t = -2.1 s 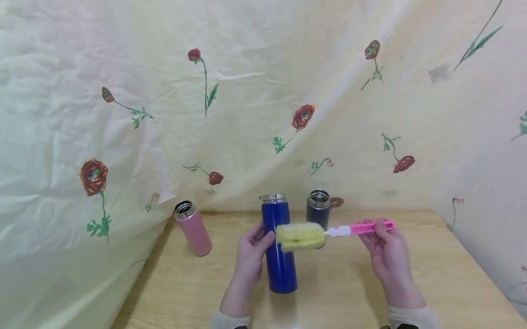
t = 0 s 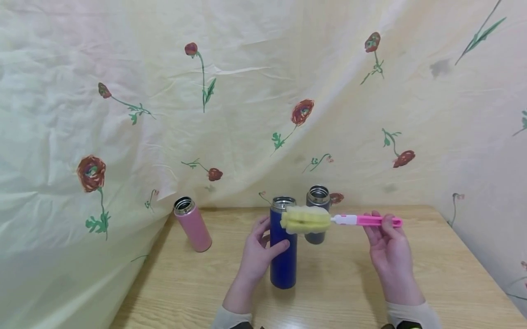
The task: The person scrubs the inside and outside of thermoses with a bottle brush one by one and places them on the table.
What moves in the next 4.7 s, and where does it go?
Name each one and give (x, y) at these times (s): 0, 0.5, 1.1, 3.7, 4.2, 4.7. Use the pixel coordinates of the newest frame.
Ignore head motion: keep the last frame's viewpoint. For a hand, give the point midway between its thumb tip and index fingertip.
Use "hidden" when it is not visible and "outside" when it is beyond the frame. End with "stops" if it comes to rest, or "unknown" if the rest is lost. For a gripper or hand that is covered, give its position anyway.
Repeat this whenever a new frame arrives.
bottle brush with pink handle and yellow sponge head: (343, 219) (347, 215) (344, 215) (346, 216) (341, 235) (335, 255)
tall bright blue thermos: (283, 245) (286, 243) (285, 242) (290, 246) (279, 232) (276, 219)
left hand: (293, 228) (290, 226) (288, 224) (293, 229) (281, 214) (276, 203)
right hand: (395, 217) (401, 217) (394, 215) (396, 216) (387, 226) (383, 240)

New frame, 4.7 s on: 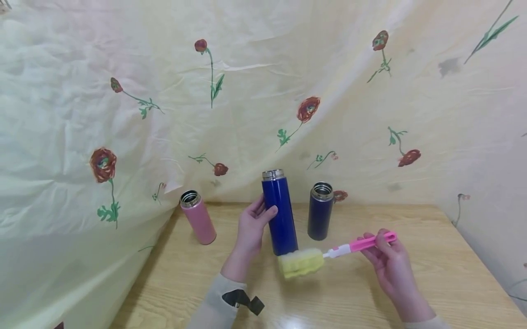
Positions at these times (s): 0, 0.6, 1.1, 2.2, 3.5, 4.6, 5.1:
bottle brush with pink handle and yellow sponge head: (338, 251) (331, 253) (332, 250) (350, 255) (348, 240) (237, 166) (200, 166)
left hand: (281, 199) (281, 197) (282, 199) (286, 201) (265, 210) (202, 211) (207, 215)
right hand: (386, 237) (380, 242) (380, 242) (397, 243) (397, 227) (266, 139) (211, 132)

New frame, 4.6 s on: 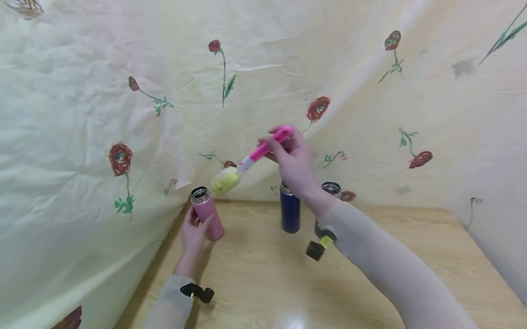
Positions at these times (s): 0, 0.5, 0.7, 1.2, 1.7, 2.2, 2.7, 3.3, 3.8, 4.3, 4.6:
bottle brush with pink handle and yellow sponge head: (247, 163) (211, 162) (212, 162) (205, 164) (199, 181) (204, 187) (204, 189) (218, 194) (259, 202) (299, 221) (304, 225)
pink thermos: (207, 215) (212, 219) (212, 219) (212, 220) (212, 220) (212, 220) (211, 220) (216, 222) (239, 220) (271, 232) (278, 234)
left hand: (211, 208) (215, 213) (216, 214) (216, 215) (216, 215) (216, 215) (216, 215) (222, 216) (248, 223) (278, 234) (286, 237)
right hand: (277, 137) (223, 130) (222, 132) (207, 142) (194, 166) (201, 172) (207, 187) (220, 186) (270, 193) (316, 213) (323, 218)

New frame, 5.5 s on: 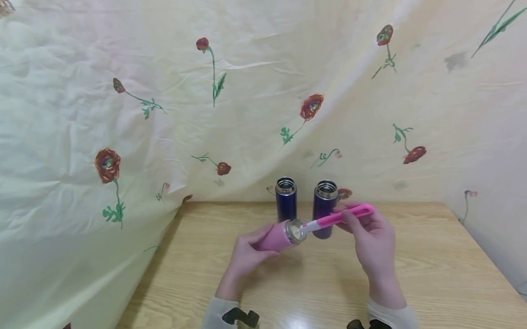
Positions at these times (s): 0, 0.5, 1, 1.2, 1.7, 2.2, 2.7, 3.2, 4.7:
bottle brush with pink handle and yellow sponge head: (316, 225) (330, 224) (329, 230) (321, 237) (306, 230) (308, 228) (324, 225) (334, 224) (309, 241)
pink thermos: (279, 237) (273, 235) (272, 239) (275, 243) (282, 239) (279, 234) (281, 237) (275, 234) (281, 247)
right hand: (352, 209) (374, 206) (370, 223) (363, 235) (322, 221) (340, 213) (367, 208) (384, 209) (324, 237)

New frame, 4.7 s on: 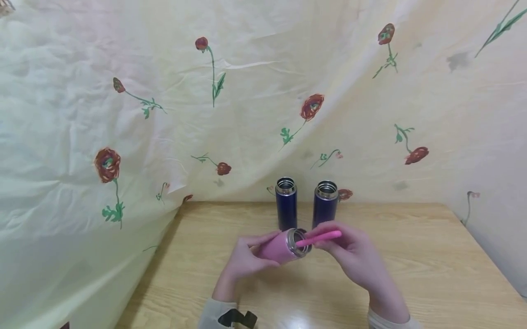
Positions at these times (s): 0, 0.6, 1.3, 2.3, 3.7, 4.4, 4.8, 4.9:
bottle brush with pink handle and yellow sponge head: (308, 241) (309, 231) (331, 229) (315, 233) (330, 226) (338, 223) stops
pink thermos: (281, 248) (276, 238) (273, 239) (267, 242) (275, 238) (269, 235) stops
left hand: (287, 248) (284, 241) (283, 242) (277, 243) (283, 242) (276, 238) stops
right hand: (323, 238) (340, 216) (380, 219) (357, 227) (374, 212) (390, 207) stops

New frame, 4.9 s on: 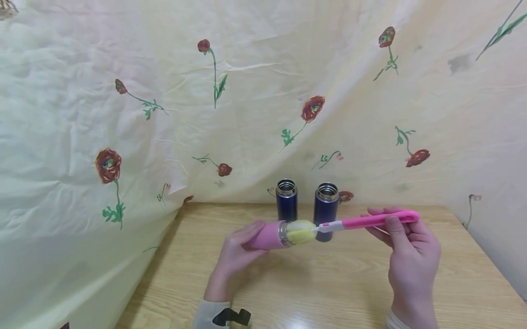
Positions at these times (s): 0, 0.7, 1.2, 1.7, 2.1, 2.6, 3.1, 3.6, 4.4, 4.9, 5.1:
bottle brush with pink handle and yellow sponge head: (340, 225) (365, 215) (341, 221) (344, 216) (348, 214) (350, 216) (349, 221) (346, 226) (344, 233) stops
right hand: (394, 210) (437, 212) (403, 209) (406, 208) (408, 208) (408, 208) (403, 211) (399, 212) (398, 215) (401, 215) (403, 215)

